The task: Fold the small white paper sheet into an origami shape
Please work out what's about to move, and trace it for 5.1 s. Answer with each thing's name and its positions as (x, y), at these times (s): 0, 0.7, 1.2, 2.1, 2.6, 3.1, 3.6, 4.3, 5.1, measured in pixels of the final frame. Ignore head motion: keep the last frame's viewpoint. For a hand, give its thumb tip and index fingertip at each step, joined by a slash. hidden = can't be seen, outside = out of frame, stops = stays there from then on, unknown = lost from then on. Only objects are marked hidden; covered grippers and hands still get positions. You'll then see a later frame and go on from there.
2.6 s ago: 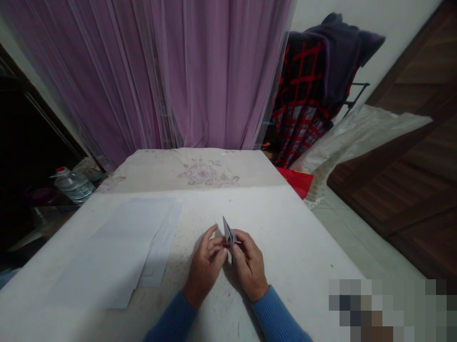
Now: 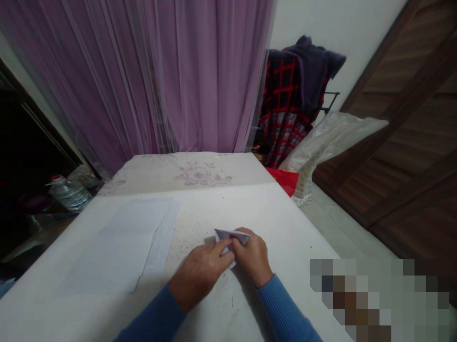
small folded white paper: (231, 238) (234, 243) (231, 246) (228, 249) (228, 253) (228, 246) (227, 240) (227, 239) (233, 249)
left hand: (226, 261)/(229, 262) (221, 266)/(221, 254) (215, 249)/(217, 255) (215, 252)/(212, 252) (212, 250)/(209, 244) (210, 251)/(207, 247) (202, 246)/(201, 248) (205, 247)/(208, 246) (226, 243)/(225, 237)
right hand: (235, 238)/(231, 237) (246, 241)/(240, 233) (235, 249)/(231, 234) (235, 242)/(231, 243) (242, 237)/(242, 245) (249, 235)/(245, 237) (254, 235)/(249, 231) (245, 241)/(239, 228) (234, 242)/(230, 244)

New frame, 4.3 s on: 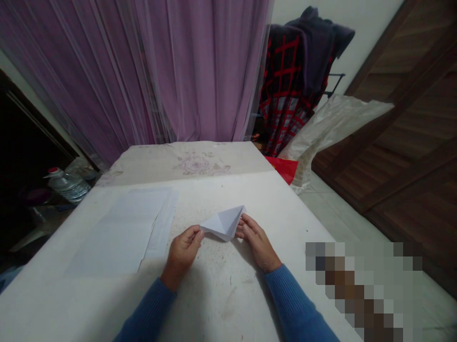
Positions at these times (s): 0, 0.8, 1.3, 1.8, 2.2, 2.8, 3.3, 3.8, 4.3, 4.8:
small folded white paper: (224, 224) (231, 234) (227, 235) (228, 245) (228, 241) (228, 245) (226, 241) (220, 232) (225, 236) (229, 239)
left hand: (203, 232)/(206, 232) (224, 228)/(223, 223) (221, 226)/(223, 228) (218, 227)/(215, 226) (219, 233)/(220, 230) (216, 230)/(219, 230) (221, 232)/(219, 228) (217, 231)/(217, 230) (220, 227)/(221, 224) (222, 231)/(221, 221)
right hand: (242, 225)/(236, 214) (231, 227)/(227, 229) (226, 222)/(239, 202) (225, 225)/(226, 222) (224, 228)/(226, 231) (223, 228)/(227, 233) (225, 229)/(226, 225) (229, 223)/(227, 222) (227, 223)/(228, 224) (227, 223)/(228, 226)

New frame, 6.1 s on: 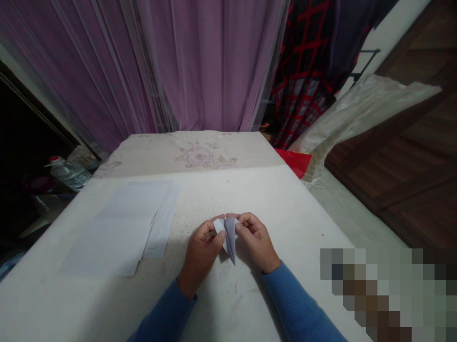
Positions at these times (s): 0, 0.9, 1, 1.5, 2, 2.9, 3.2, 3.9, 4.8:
small folded white paper: (228, 236) (225, 226) (225, 228) (220, 233) (219, 229) (214, 228) (218, 225) (223, 222) (220, 223)
left hand: (226, 231)/(227, 229) (219, 227)/(217, 228) (224, 230)/(221, 227) (214, 221)/(218, 218) (207, 218)/(210, 220) (201, 216)/(200, 219) (201, 217)/(198, 220) (202, 217)/(205, 218) (215, 225)/(210, 223)
right hand: (234, 224)/(239, 228) (238, 220)/(239, 217) (233, 224)/(231, 222) (241, 220)/(239, 209) (234, 224)/(233, 211) (227, 237)/(225, 213) (233, 226)/(236, 208) (245, 215)/(244, 206) (217, 246)/(227, 211)

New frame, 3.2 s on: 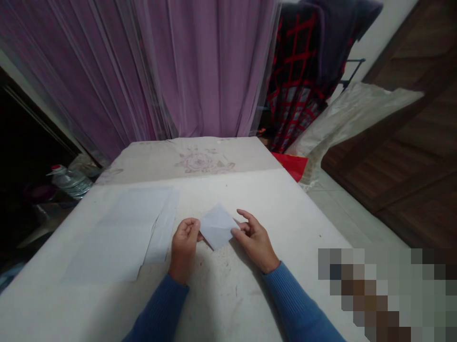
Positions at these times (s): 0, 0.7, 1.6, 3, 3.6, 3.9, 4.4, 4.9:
small folded white paper: (218, 228) (223, 225) (220, 226) (228, 223) (227, 217) (225, 218) (224, 230) (228, 235)
left hand: (202, 220)/(199, 224) (203, 220)/(205, 221) (215, 228)/(210, 226) (206, 231)/(207, 228) (205, 228)/(206, 228) (207, 234)/(206, 216) (210, 234)/(212, 230) (220, 242)/(215, 236)
right hand: (233, 229)/(235, 211) (244, 218)/(243, 209) (217, 249)/(226, 214) (246, 221)/(243, 219) (248, 224)/(243, 216) (247, 226)/(240, 215) (240, 226)/(236, 225) (238, 223)/(235, 224)

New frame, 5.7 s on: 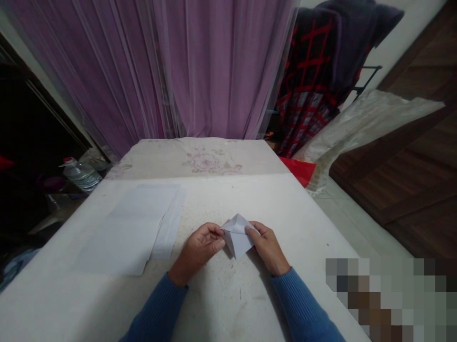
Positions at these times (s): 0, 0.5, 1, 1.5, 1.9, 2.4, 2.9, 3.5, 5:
small folded white paper: (238, 235) (237, 235) (236, 234) (234, 236) (234, 247) (228, 240) (229, 254) (229, 258) (226, 260)
left hand: (226, 242)/(221, 236) (225, 239)/(218, 222) (219, 233)/(220, 227) (219, 233)/(218, 222) (229, 239)/(223, 226) (223, 232)/(218, 230) (221, 235)/(224, 230) (222, 237)/(227, 236) (221, 232)/(221, 240)
right hand: (244, 226)/(241, 229) (244, 227)/(239, 228) (244, 227)/(239, 228) (243, 226)/(238, 230) (242, 224)/(235, 228) (241, 225)/(234, 227) (232, 234)/(231, 236) (232, 234)/(234, 241) (229, 241)/(228, 245)

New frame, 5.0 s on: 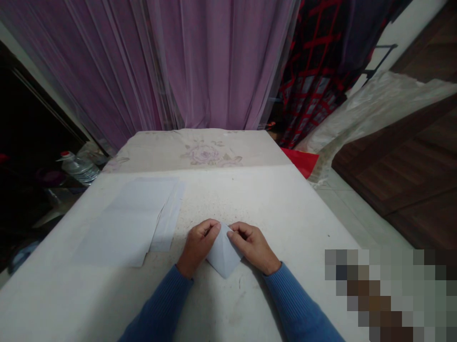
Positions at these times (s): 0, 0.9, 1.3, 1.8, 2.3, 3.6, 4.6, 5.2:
small folded white paper: (224, 252) (222, 230) (224, 223) (226, 241) (231, 241) (222, 239) (221, 238) (220, 233)
left hand: (219, 225)/(220, 233) (211, 218)/(208, 216) (213, 222)/(213, 218) (216, 236)/(221, 235) (216, 245)/(222, 242) (215, 239)/(201, 211) (212, 238)/(211, 235) (212, 239)/(211, 233)
right hand: (228, 233)/(226, 237) (238, 221)/(228, 224) (241, 227)/(233, 219) (239, 244)/(230, 235) (246, 254)/(232, 241) (235, 241)/(236, 241) (236, 233)/(237, 218) (230, 235)/(231, 227)

